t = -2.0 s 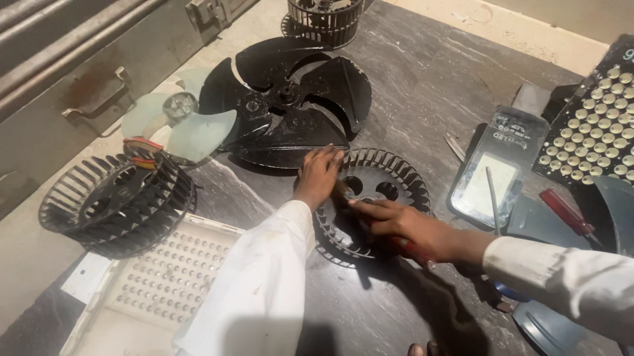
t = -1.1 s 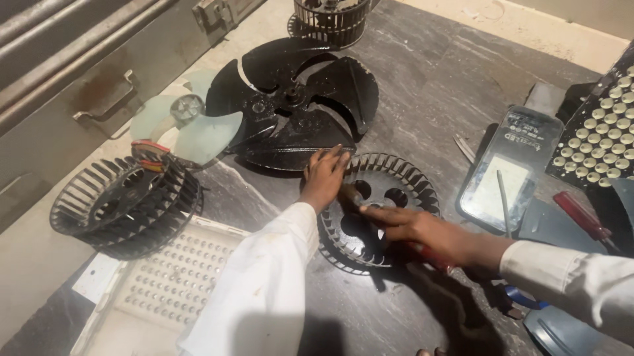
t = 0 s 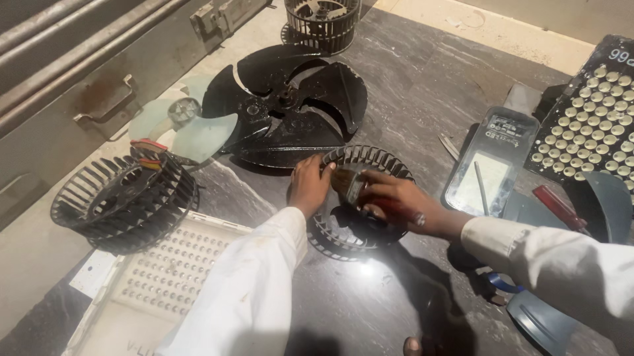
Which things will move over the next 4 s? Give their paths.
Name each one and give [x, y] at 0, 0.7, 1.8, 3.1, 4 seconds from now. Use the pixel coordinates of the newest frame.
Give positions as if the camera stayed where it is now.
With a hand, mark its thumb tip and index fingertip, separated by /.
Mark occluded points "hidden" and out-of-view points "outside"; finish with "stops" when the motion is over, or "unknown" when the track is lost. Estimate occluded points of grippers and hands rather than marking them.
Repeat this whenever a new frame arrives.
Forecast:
black blower wheel with holed hub plate: [359, 198] [356, 192] [358, 195] [368, 215] [369, 221]
red-handled paintbrush: [372, 199] [372, 201] [371, 210] [382, 229] [395, 187]
left hand: [332, 163]/[321, 153] [322, 175]/[316, 147] [323, 165]/[320, 163] [335, 171]/[339, 162] [338, 177]/[342, 172]
right hand: [368, 208]/[361, 198] [372, 220]/[362, 196] [371, 231]/[362, 205] [396, 236]/[386, 230] [394, 192]/[389, 189]

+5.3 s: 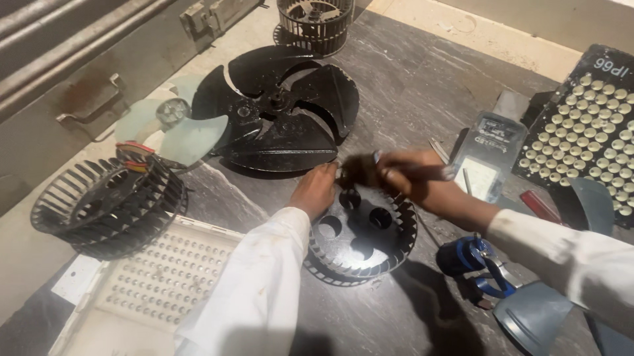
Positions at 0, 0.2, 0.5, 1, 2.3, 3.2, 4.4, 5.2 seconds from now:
black blower wheel with holed hub plate: [361, 222] [359, 222] [359, 222] [359, 221] [394, 187] [427, 85] [413, 100] [390, 127]
red-handled paintbrush: [394, 171] [400, 182] [388, 210] [392, 194] [404, 255] [386, 210] [416, 224] [494, 62]
left hand: [326, 182]/[334, 166] [327, 183]/[332, 166] [329, 182]/[331, 165] [329, 175]/[329, 169] [316, 153]/[303, 141] [327, 166]/[317, 150] [411, 137]/[409, 126] [376, 154]/[362, 140]
right hand: [382, 175]/[377, 176] [384, 188]/[377, 188] [386, 217]/[378, 209] [386, 198]/[380, 199] [426, 283]/[404, 271] [401, 235]/[387, 229] [421, 236]/[411, 227] [471, 51]/[482, 65]

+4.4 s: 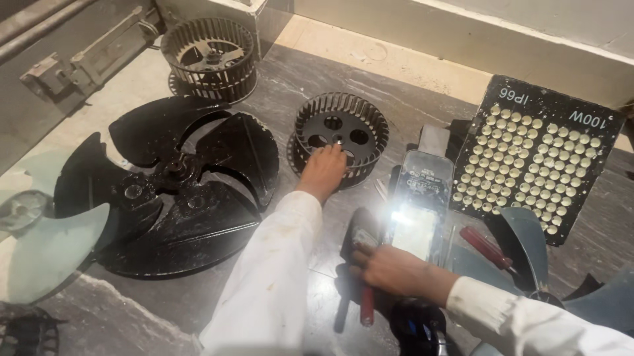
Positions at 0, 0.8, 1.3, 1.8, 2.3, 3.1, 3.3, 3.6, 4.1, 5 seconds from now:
black blower wheel with holed hub plate: [339, 135] [320, 170] [323, 178] [322, 176] [323, 170] [327, 167] [324, 166] [326, 165] [323, 160] [318, 157]
red-handled paintbrush: [366, 265] [409, 112] [369, 156] [400, 174] [379, 189] [383, 222] [392, 204] [400, 203] [389, 190] [359, 227]
left hand: [345, 168]/[342, 157] [312, 193]/[296, 178] [303, 200]/[313, 128] [312, 204]/[319, 127] [314, 196]/[317, 120] [323, 178]/[315, 115] [317, 173]/[312, 114] [323, 150]/[314, 111] [313, 141]/[304, 106] [300, 138]/[290, 105]
right hand: [373, 277]/[362, 269] [383, 102]/[398, 114] [345, 153]/[347, 155] [384, 164]/[376, 170] [359, 179]/[356, 188] [367, 198]/[366, 219] [382, 195]/[366, 210] [383, 184]/[368, 199] [377, 183]/[365, 191] [343, 218]/[337, 226]

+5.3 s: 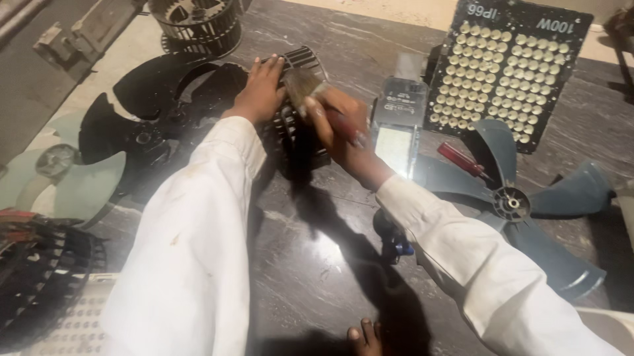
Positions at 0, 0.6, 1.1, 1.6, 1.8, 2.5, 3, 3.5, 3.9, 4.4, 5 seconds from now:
black blower wheel with holed hub plate: [300, 104] [307, 103] [307, 102] [307, 105] [310, 105] [310, 106] [309, 106] [303, 106] [310, 108] [319, 109] [320, 112]
red-handled paintbrush: [323, 109] [353, 143] [353, 154] [360, 150] [353, 163] [345, 183] [347, 174] [361, 137] [366, 78] [374, 49] [356, 63]
left hand: [285, 90]/[282, 56] [297, 94]/[287, 59] [297, 90]/[286, 58] [297, 83]/[287, 57] [301, 83]/[286, 56] [301, 86]/[288, 60] [293, 154]/[298, 88] [273, 114]/[244, 85] [286, 114]/[267, 92] [291, 116]/[283, 87] [323, 123]/[315, 125]
right hand: [310, 102]/[311, 110] [341, 138]/[336, 145] [340, 152]/[333, 159] [347, 150]/[344, 156] [342, 156]/[340, 155] [333, 169]/[337, 179] [340, 165]/[339, 175] [345, 119]/[336, 131] [358, 66]/[352, 79] [364, 39]/[369, 54] [340, 51]/[345, 69]

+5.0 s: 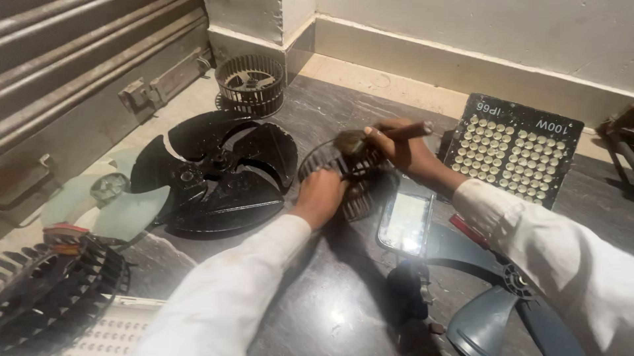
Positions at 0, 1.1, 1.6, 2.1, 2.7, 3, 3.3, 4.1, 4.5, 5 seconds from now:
black blower wheel with holed hub plate: [342, 174] [365, 167] [342, 157] [324, 155] [323, 156] [323, 158] [323, 162] [316, 178] stops
red-handled paintbrush: [381, 137] [384, 246] [377, 228] [356, 223] [359, 210] [357, 200] [381, 184] [321, 234] [325, 241] [325, 255]
left hand: [343, 184]/[335, 185] [348, 155]/[348, 168] [332, 160]/[336, 165] [318, 151]/[324, 158] [311, 155]/[318, 165] [313, 155]/[318, 168] [313, 159]/[318, 167] [283, 184]/[275, 183] [258, 176]/[248, 169] [246, 131]/[230, 123]
right hand: [369, 127]/[371, 141] [386, 256]/[378, 251] [369, 227]/[367, 227] [349, 217]/[348, 218] [350, 194]/[349, 205] [352, 189]/[351, 200] [377, 177]/[363, 186] [316, 246]/[317, 237] [337, 250]/[322, 233] [293, 350]/[317, 305]

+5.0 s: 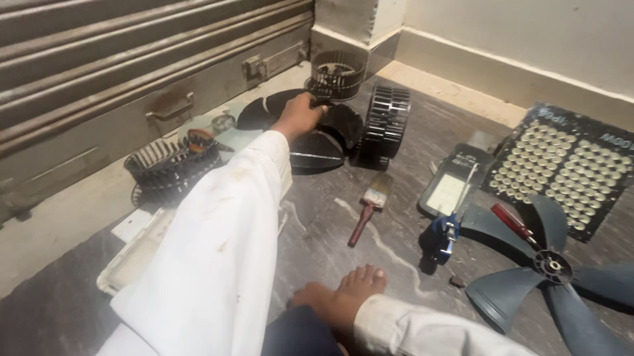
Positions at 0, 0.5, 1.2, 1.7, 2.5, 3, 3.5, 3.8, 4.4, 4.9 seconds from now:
left hand: [327, 106]/[315, 99] [336, 100]/[325, 93] [352, 113]/[337, 110] [356, 114]/[342, 112] [354, 107]/[341, 110] [351, 109]/[337, 108] [344, 105]/[329, 105] [338, 98]/[322, 98] [314, 108]/[298, 107] [208, 157]/[191, 152]
right hand: [323, 296]/[352, 268] [333, 274]/[351, 257] [342, 282]/[356, 279] [334, 293]/[353, 288] [343, 287]/[357, 285] [342, 292]/[354, 289] [340, 293]/[346, 288] [338, 299]/[346, 301] [317, 300]/[303, 276] [345, 174]/[335, 151]

